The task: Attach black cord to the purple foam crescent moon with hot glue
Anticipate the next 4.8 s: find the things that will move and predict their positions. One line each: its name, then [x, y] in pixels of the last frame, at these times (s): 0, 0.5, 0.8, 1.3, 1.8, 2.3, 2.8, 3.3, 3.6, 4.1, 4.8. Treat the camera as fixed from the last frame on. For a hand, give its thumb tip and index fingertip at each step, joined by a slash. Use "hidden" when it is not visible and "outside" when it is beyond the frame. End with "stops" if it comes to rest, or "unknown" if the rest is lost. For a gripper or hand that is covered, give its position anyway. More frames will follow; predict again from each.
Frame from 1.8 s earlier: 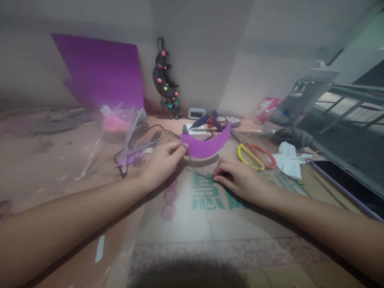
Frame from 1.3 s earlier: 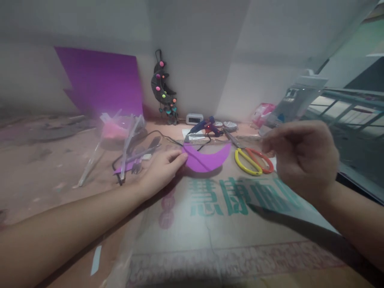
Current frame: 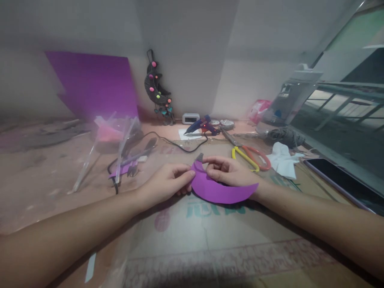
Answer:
purple foam crescent moon: [218, 193] [218, 194] [219, 195] [218, 194] [218, 194] [217, 194] [216, 187] [209, 162] [213, 166] [216, 165] [221, 163]
thin dark cord: [202, 171] [204, 168] [206, 164] [205, 165] [208, 164] [208, 167] [204, 162] hidden hidden hidden hidden
left hand: [197, 174]/[192, 187] [196, 174]/[190, 189] [197, 175]/[191, 189] [197, 174]/[191, 188] [197, 175]/[191, 189] [197, 175]/[191, 189] [195, 169]/[191, 184] [190, 160]/[193, 172] [184, 158]/[183, 138] [185, 160]/[189, 148] [187, 163]/[192, 149]
right hand: [205, 174]/[198, 162] [205, 171]/[209, 175] [212, 163]/[212, 172] [211, 165]/[214, 171] [213, 165]/[215, 167] [211, 168]/[214, 169] [215, 164]/[208, 156] [203, 164]/[210, 174] [208, 166]/[214, 171] unknown

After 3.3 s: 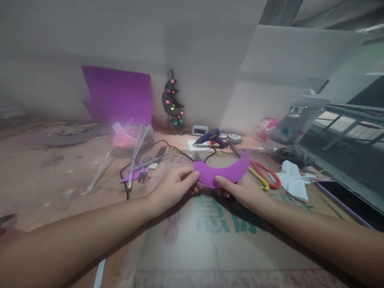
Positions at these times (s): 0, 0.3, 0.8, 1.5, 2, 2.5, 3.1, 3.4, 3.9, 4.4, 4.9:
purple foam crescent moon: [220, 176] [224, 181] [227, 180] [232, 178] [232, 178] [231, 189] [237, 208] [238, 213] [240, 214] [241, 214] [222, 171]
left hand: [202, 173]/[204, 185] [196, 170]/[196, 151] [197, 172]/[201, 161] [199, 175]/[204, 162] [197, 171]/[202, 164] [197, 166]/[194, 175] [203, 175]/[198, 185] [205, 180]/[201, 188] [206, 181]/[202, 189] [207, 183]/[203, 192] [191, 160]/[188, 172]

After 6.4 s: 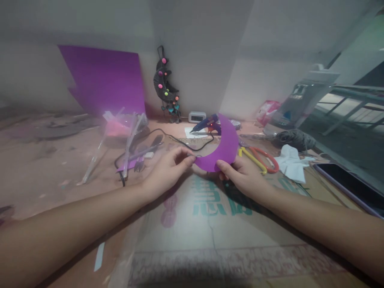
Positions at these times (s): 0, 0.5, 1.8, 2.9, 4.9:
purple foam crescent moon: [224, 153] [225, 151] [209, 186] [198, 180] [195, 185]
thin dark cord: hidden hidden [200, 162] [208, 160] [206, 174]
left hand: [195, 157]/[196, 158] [189, 151]/[194, 147] [196, 153]/[199, 154] [198, 160]/[189, 173] [198, 163]/[191, 176]
right hand: [218, 162]/[223, 178] [218, 155]/[224, 173] [218, 179]/[205, 171] [211, 171]/[211, 178] unknown

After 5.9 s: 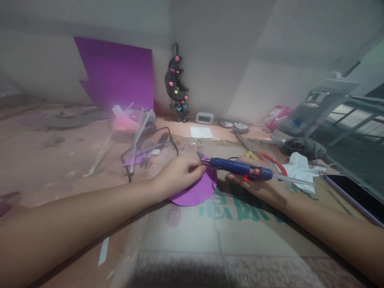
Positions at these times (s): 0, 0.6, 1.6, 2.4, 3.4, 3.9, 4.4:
blue hot glue gun: [239, 169] [238, 169] [241, 166] [242, 158] [220, 123] stops
thin dark cord: [215, 175] [215, 175] [215, 175] [215, 175] [215, 175] [215, 175] [218, 164]
right hand: [228, 174]/[235, 176] [228, 174]/[235, 177] [230, 172]/[239, 175] [232, 163]/[238, 170] [218, 132]/[220, 131] [226, 130]/[226, 131] [217, 172]/[213, 150]

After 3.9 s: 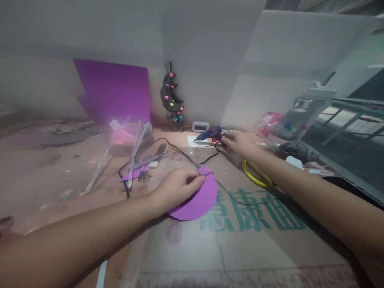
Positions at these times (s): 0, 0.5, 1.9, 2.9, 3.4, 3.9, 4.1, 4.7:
purple foam crescent moon: [203, 200] [204, 201] [209, 208] [211, 207] [216, 205] [216, 208] stops
thin dark cord: [223, 187] [215, 174] [215, 177] [220, 170] [209, 169] stops
left hand: [205, 178]/[193, 190] [206, 178]/[195, 192] [209, 188]/[196, 198] [211, 186]/[200, 198] [204, 174]/[201, 163] [205, 178]/[204, 168] stops
right hand: [222, 138]/[222, 139] [215, 181]/[210, 159] [217, 174]/[219, 178] [225, 167]/[225, 168] [219, 175]/[227, 188] stops

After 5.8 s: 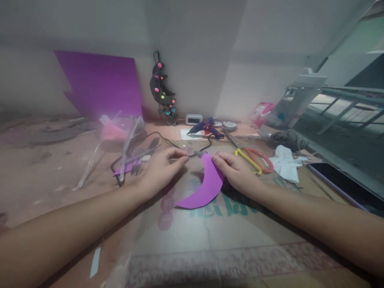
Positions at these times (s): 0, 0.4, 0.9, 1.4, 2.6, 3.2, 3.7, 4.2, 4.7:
purple foam crescent moon: [209, 186] [209, 185] [208, 182] [202, 184] [206, 189] [201, 179] [203, 184] [203, 185] [203, 187]
thin dark cord: [192, 155] [195, 160] [201, 163] [200, 163] hidden hidden [208, 164] [207, 161] [208, 161]
left hand: [187, 157]/[188, 158] [192, 163]/[192, 167] [196, 170]/[201, 170] [198, 173]/[196, 177] [203, 178]/[199, 189] [197, 168]/[200, 172] [198, 176]/[196, 182] stops
right hand: [212, 156]/[220, 170] [212, 156]/[220, 170] [214, 157]/[223, 172] [209, 166]/[218, 181] [210, 166]/[203, 179] [213, 159]/[209, 149] [207, 166]/[202, 154] [207, 161]/[211, 165] [210, 159]/[208, 159]

